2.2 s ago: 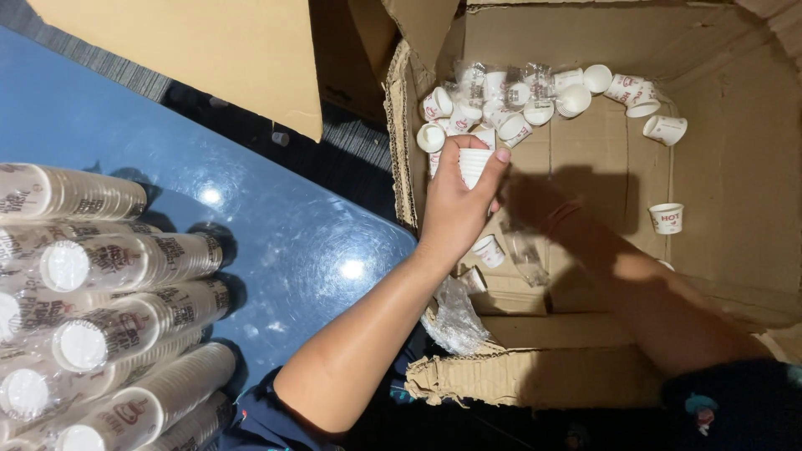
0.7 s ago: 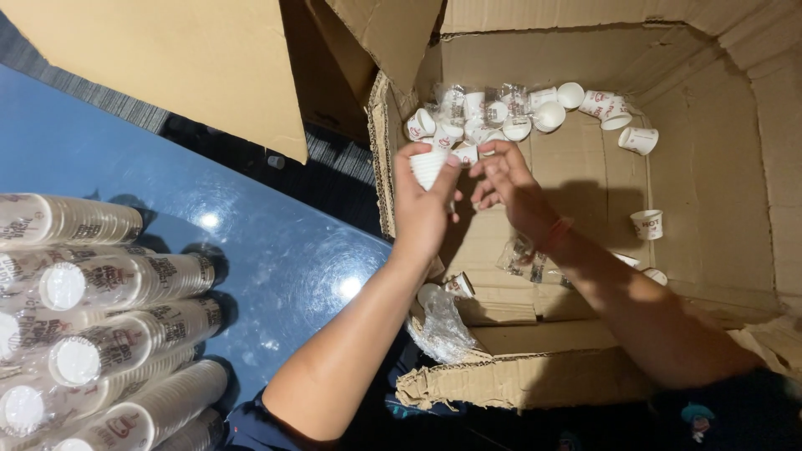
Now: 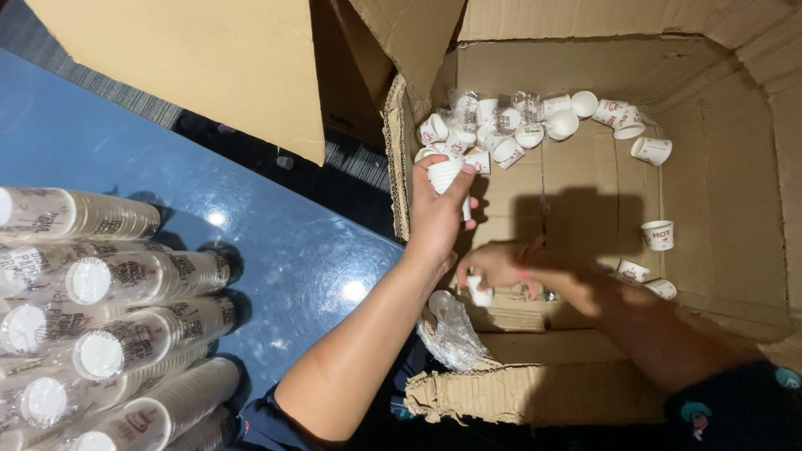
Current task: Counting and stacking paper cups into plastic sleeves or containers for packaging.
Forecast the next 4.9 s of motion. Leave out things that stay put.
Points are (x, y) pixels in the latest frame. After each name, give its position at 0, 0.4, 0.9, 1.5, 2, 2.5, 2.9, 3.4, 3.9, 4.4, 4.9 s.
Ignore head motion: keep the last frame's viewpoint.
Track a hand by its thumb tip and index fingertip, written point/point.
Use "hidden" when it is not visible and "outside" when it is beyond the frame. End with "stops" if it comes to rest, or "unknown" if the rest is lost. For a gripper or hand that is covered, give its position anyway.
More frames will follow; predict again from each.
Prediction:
stack of white paper cups: (445, 175) (491, 200) (510, 194) (509, 279) (441, 309) (441, 335) (440, 332) (444, 322) (441, 325) (446, 308) (470, 314)
torn open cardboard box: (599, 219) (599, 219) (599, 219) (599, 219) (632, 214) (647, 224) (644, 198) (665, 186) (671, 189) (676, 195) (696, 214)
white paper cup with red print: (480, 291) (513, 158) (530, 189) hidden hidden hidden hidden hidden hidden hidden hidden
left hand: (469, 168)/(449, 160) (516, 209)/(477, 154) (534, 208)/(515, 169) (542, 315)/(535, 255) (468, 330)/(462, 277) (469, 358)/(461, 307) (467, 357)/(460, 303) (472, 344)/(467, 296) (470, 347)/(462, 296) (471, 319)/(469, 278) (493, 329)/(490, 282)
right hand: (479, 294)/(463, 288) (537, 159)/(536, 132) (531, 205)/(532, 171) (541, 309)/(548, 263) (550, 353)/(562, 308) (582, 346)/(585, 314) (617, 302)/(608, 278) (640, 284)/(629, 256) (657, 297)/(645, 262) (586, 344)/(577, 288) (512, 316)/(525, 303)

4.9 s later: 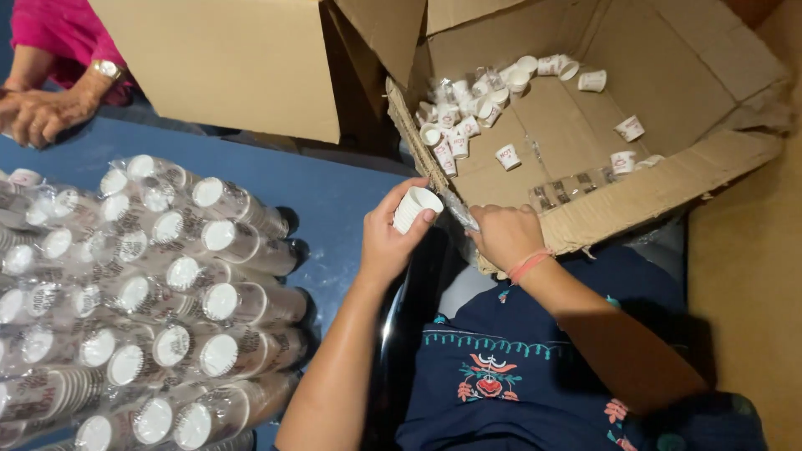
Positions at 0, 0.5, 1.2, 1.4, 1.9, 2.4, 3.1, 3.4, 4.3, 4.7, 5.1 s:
stack of white paper cups: (416, 209) (405, 211) (398, 202) stops
torn open cardboard box: (570, 125) (556, 134) (555, 135) (556, 134) (552, 134) (553, 134) (559, 136) (562, 138) (556, 138) stops
left hand: (432, 211)/(424, 184) (420, 215)/(414, 185) (415, 206)/(409, 176) (415, 207)/(409, 176) (419, 210)/(412, 181) (416, 212)/(412, 182) (414, 207)/(410, 178) stops
right hand: (468, 237)/(476, 225) (472, 238)/(477, 229) (476, 257)/(479, 234) (476, 257)/(477, 230) (474, 258)/(477, 234) (476, 252)/(481, 232) (484, 267)/(483, 247) stops

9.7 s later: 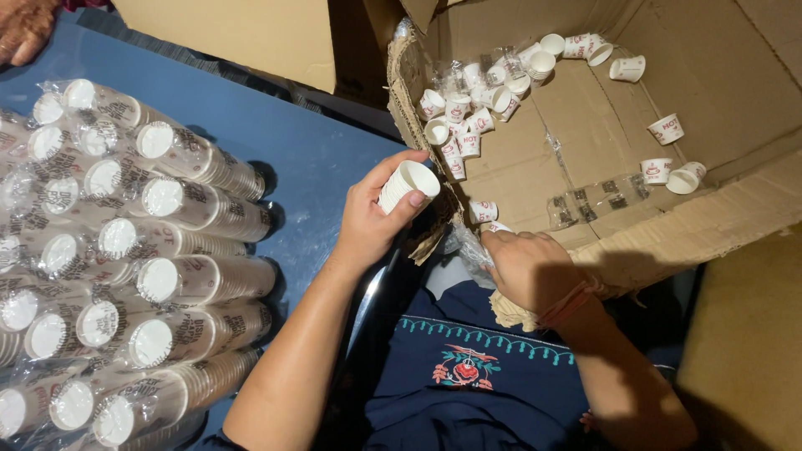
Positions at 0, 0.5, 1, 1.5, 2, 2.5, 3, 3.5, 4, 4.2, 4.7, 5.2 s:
stack of white paper cups: (407, 188) (408, 189) (409, 190) (410, 192) (412, 191) (410, 193) (405, 194) (406, 193) (418, 199) (426, 204) (408, 190) (411, 186)
white paper cup with red print: (484, 210) (484, 210) (484, 210) (484, 210) (484, 210) (484, 210) (484, 210) (474, 191) (464, 173) (459, 189) hidden hidden
white paper cup with red print: hidden hidden hidden hidden hidden hidden (460, 166) (460, 166) (469, 168) (471, 168) (476, 169) (455, 111)
left hand: (424, 194)/(422, 158) (425, 196)/(423, 160) (426, 197)/(424, 163) (428, 199)/(425, 164) (428, 198)/(427, 164) (428, 200)/(426, 165) (424, 200)/(421, 162) (425, 201)/(421, 162) (448, 214)/(417, 140) (452, 220)/(431, 160) (432, 198)/(417, 155) (436, 194)/(418, 147)
right hand: (489, 266)/(493, 243) (491, 266)/(493, 244) (492, 266)/(494, 245) (477, 265)/(487, 235) (517, 186)/(505, 170) (477, 193)/(475, 193) (465, 206)/(461, 192) (479, 210)/(462, 193) (453, 173)/(452, 163) (444, 191)/(452, 175) (489, 189)/(466, 155) (460, 135)/(460, 128)

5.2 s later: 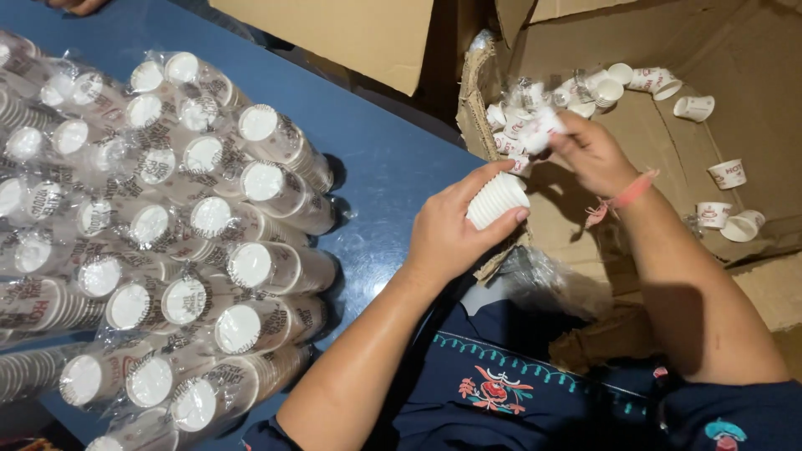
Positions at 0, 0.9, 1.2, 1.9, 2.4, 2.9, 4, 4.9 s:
stack of white paper cups: (496, 202) (483, 189) (490, 198) (497, 194) (493, 193) (498, 198) (500, 193) (488, 171)
white paper cup with red print: (541, 130) (507, 171) hidden hidden hidden hidden hidden hidden
white paper cup with red print: (529, 184) (529, 184) (522, 193) (535, 150) (518, 177) hidden hidden hidden
white paper cup with red print: (518, 164) (518, 164) (518, 164) hidden hidden hidden (545, 156) hidden
left hand: (524, 213)/(509, 163) (506, 191)/(485, 147) (513, 205)/(496, 156) (525, 204)/(508, 147) (519, 206)/(498, 141) (519, 210)/(500, 156) (525, 207)/(485, 146) (493, 185)/(471, 149)
right hand: (533, 154)/(529, 145) (565, 133)/(538, 142) (508, 203)/(505, 190) (559, 172)/(565, 180) (550, 207)/(534, 212) (530, 207)/(507, 188) (585, 163)/(575, 147) (541, 191)/(512, 176)

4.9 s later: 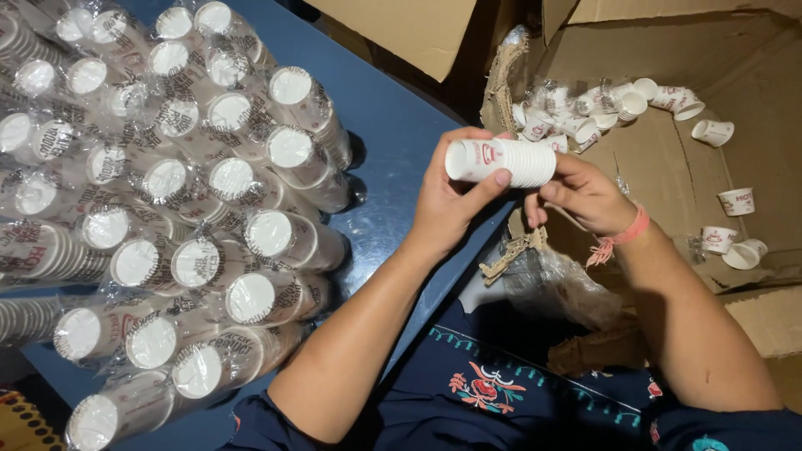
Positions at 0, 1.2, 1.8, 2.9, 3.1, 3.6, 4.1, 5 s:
stack of white paper cups: (501, 163) (541, 179) (534, 187) (532, 188) (539, 178) (538, 181) (535, 183) (527, 188)
left hand: (506, 175)/(488, 137) (534, 213)/(526, 147) (535, 218)/(528, 151) (531, 219)/(529, 148) (526, 218)/(527, 152) (538, 207)/(525, 180) stops
right hand: (549, 190)/(521, 172) (550, 205)/(555, 166) (542, 215)/(539, 176) (538, 214)/(541, 171) (548, 203)/(552, 162) (555, 204)/(555, 173) (558, 198)/(562, 175) (544, 206)/(552, 180)

